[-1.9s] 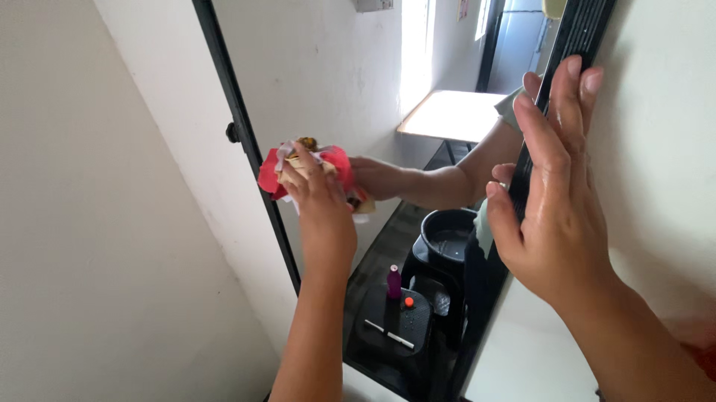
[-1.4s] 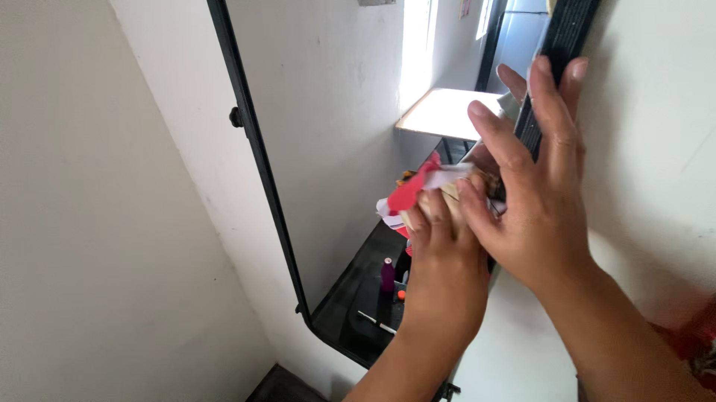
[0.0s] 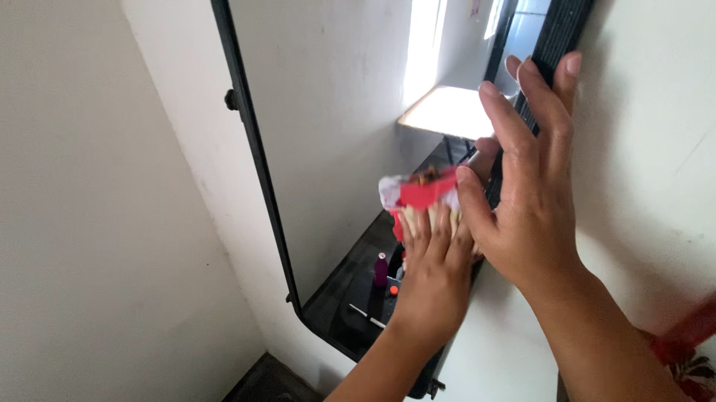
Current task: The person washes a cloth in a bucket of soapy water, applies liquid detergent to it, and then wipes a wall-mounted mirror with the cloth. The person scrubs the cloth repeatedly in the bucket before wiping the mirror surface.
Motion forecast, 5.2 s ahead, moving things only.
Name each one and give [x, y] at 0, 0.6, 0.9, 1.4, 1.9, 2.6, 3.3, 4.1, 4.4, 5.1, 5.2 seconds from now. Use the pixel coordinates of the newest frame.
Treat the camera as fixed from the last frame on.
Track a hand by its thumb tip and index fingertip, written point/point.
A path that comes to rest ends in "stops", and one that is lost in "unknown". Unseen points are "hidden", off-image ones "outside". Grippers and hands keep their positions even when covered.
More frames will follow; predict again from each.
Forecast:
red, white and beige cloth: [432, 210] [418, 201] [414, 176] [411, 163] [396, 158] [426, 178] [275, 126] [429, 166] [388, 98] [278, 112] [287, 132]
left hand: [463, 246]/[466, 198] [460, 246]/[445, 190] [461, 216]/[449, 161] [457, 203]/[446, 144] [440, 198]/[418, 138] [484, 222]/[488, 167] [289, 121]/[271, 86] [487, 195]/[489, 136] [441, 115]/[433, 59] [299, 94]/[262, 69] [317, 116]/[279, 90]
right hand: [464, 161]/[486, 96] [462, 161]/[484, 95] [461, 164]/[483, 97] [466, 160]/[481, 96] [476, 158]/[488, 96] [476, 165]/[497, 100] [468, 171]/[496, 104] [461, 182]/[504, 107] [461, 180]/[501, 107] [463, 183]/[513, 114] [460, 182]/[512, 111]

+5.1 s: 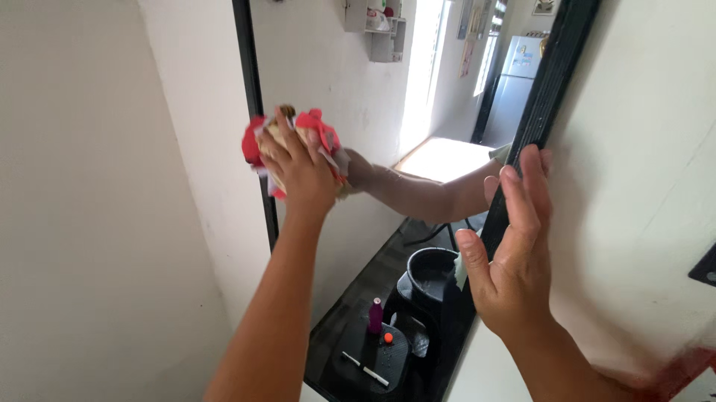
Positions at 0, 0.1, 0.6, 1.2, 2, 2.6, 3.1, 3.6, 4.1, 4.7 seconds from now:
red, white and beige cloth: [291, 151] [298, 169] [395, 220] [378, 158] [435, 207] [414, 161] [382, 265] [290, 192] [428, 225] [310, 136]
left hand: [312, 136]/[279, 112] [327, 156]/[294, 131] [436, 243]/[422, 190] [426, 198]/[409, 129] [477, 237]/[473, 183] [457, 198]/[461, 138] [411, 293]/[416, 255] [301, 190]/[279, 161] [465, 261]/[464, 205] [340, 140]/[325, 110]
right hand: [463, 230]/[507, 175] [461, 229]/[506, 173] [461, 225]/[502, 173] [457, 223]/[496, 169] [462, 218]/[499, 164] [456, 220]/[492, 169] [459, 219]/[492, 171] [455, 215]/[493, 175] [456, 218]/[487, 174] [452, 221]/[485, 172]

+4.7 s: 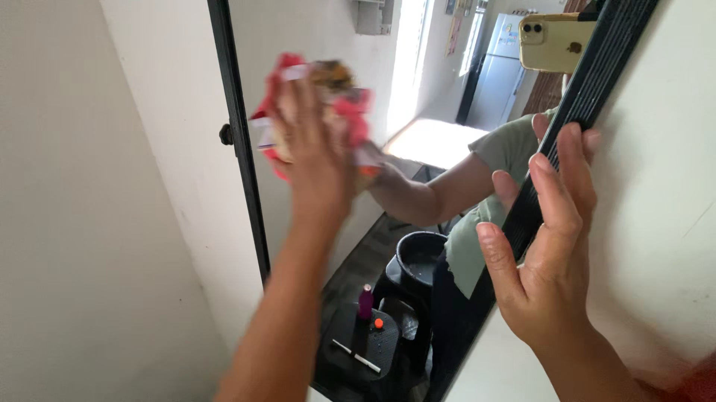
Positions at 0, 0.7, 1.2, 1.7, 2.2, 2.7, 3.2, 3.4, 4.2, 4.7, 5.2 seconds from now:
red, white and beige cloth: [311, 117] [395, 142] [448, 227] [459, 163] [482, 114] [436, 222] [318, 121] [284, 123] [435, 196] [347, 68] [307, 115]
left hand: [344, 122]/[329, 86] [437, 165]/[424, 103] [483, 267]/[503, 210] [501, 215]/[518, 140] [514, 177]/[556, 94] [474, 265]/[493, 213] [345, 134]/[324, 89] [304, 133]/[283, 96] [477, 252]/[496, 206] [384, 86]/[378, 27] [330, 125]/[339, 102]
right hand: [484, 220]/[533, 162] [513, 223]/[587, 162] [505, 223]/[573, 163] [502, 223]/[572, 162] [512, 232]/[578, 169] [513, 239]/[575, 168] [501, 233]/[559, 169] [501, 231]/[559, 171] [492, 229]/[553, 164] [499, 233]/[560, 167] [514, 234]/[566, 167]

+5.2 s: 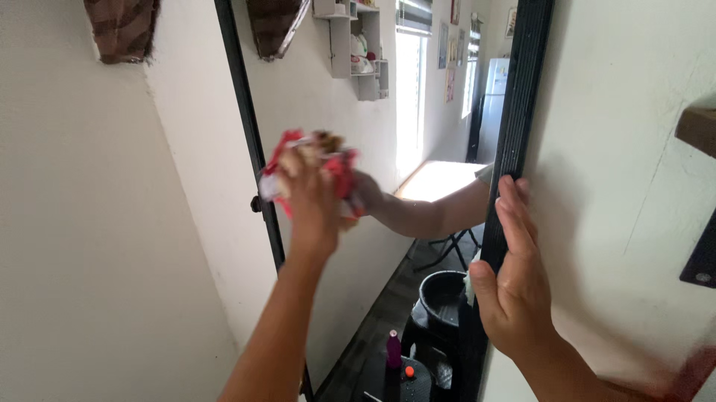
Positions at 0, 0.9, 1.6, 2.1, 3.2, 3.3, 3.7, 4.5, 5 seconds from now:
red, white and beige cloth: [308, 176] [383, 256] [323, 242] [422, 276] [423, 310] [433, 323] [344, 305] [414, 260] [386, 335]
left hand: [327, 182]/[333, 162] [411, 302]/[419, 252] [339, 239]/[329, 218] [474, 305]/[460, 260] [461, 326]/[432, 295] [468, 345]/[439, 309] [386, 306]/[341, 288] [481, 288]/[444, 244] [404, 336]/[379, 317]
right hand: [472, 257]/[500, 201] [468, 252]/[490, 202] [460, 241]/[484, 199] [457, 237]/[453, 201] [454, 229]/[434, 230] [453, 230]/[433, 234] [456, 234]/[430, 231] [450, 228]/[431, 227] [458, 234]/[437, 233]

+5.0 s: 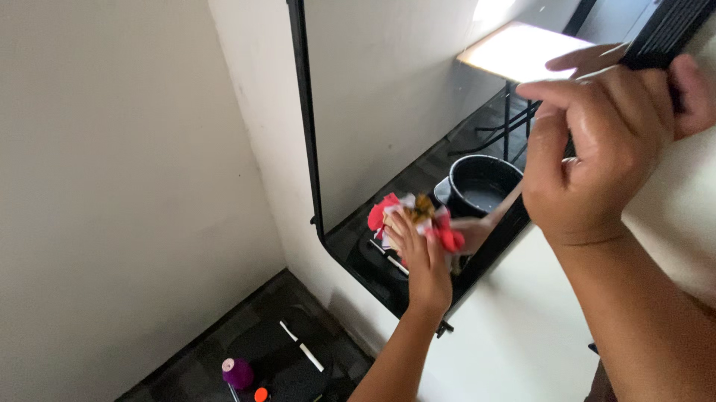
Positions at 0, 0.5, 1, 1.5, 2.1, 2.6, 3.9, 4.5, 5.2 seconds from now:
red, white and beige cloth: [412, 227] [461, 230] [397, 226] [452, 239] [439, 193] [417, 246] [388, 243] [460, 181] [427, 204]
left hand: [430, 232]/[408, 208] [497, 269]/[476, 221] [395, 216]/[387, 198] [482, 261]/[450, 231] [470, 199]/[434, 163] [436, 247]/[407, 227] [385, 228]/[369, 223] [506, 201]/[468, 155] [449, 215]/[435, 181]
right hand: [562, 121]/[531, 114] [574, 123]/[536, 117] [584, 119]/[545, 112] [605, 119]/[565, 111] [602, 111]/[563, 105] [603, 125]/[576, 115] [597, 124]/[580, 114] [587, 123]/[573, 108] [590, 120]/[579, 103]

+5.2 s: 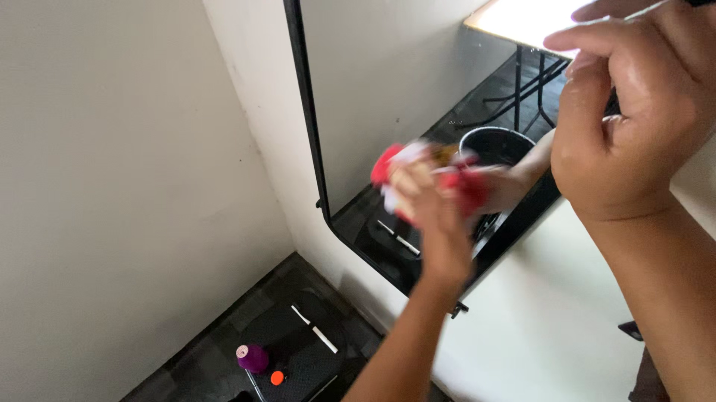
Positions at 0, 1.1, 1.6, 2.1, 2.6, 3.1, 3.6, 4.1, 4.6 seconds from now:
red, white and beige cloth: [425, 184] [419, 271] [384, 221] [444, 144] [381, 194] [430, 136] [464, 150] [407, 174] [367, 199]
left hand: [449, 195]/[433, 160] [402, 265]/[397, 254] [381, 209]/[371, 199] [484, 162]/[452, 122] [396, 193]/[393, 175] [457, 172]/[431, 135] [516, 176]/[468, 128] [435, 174]/[403, 164] [367, 187]/[356, 179]
right hand: [596, 77]/[583, 60] [589, 94]/[568, 100] [597, 81]/[570, 93] [586, 88]/[560, 97] [590, 76]/[560, 87] [582, 66]/[547, 76] [584, 80]/[546, 83] [585, 88]/[560, 88] [569, 101]/[541, 106]

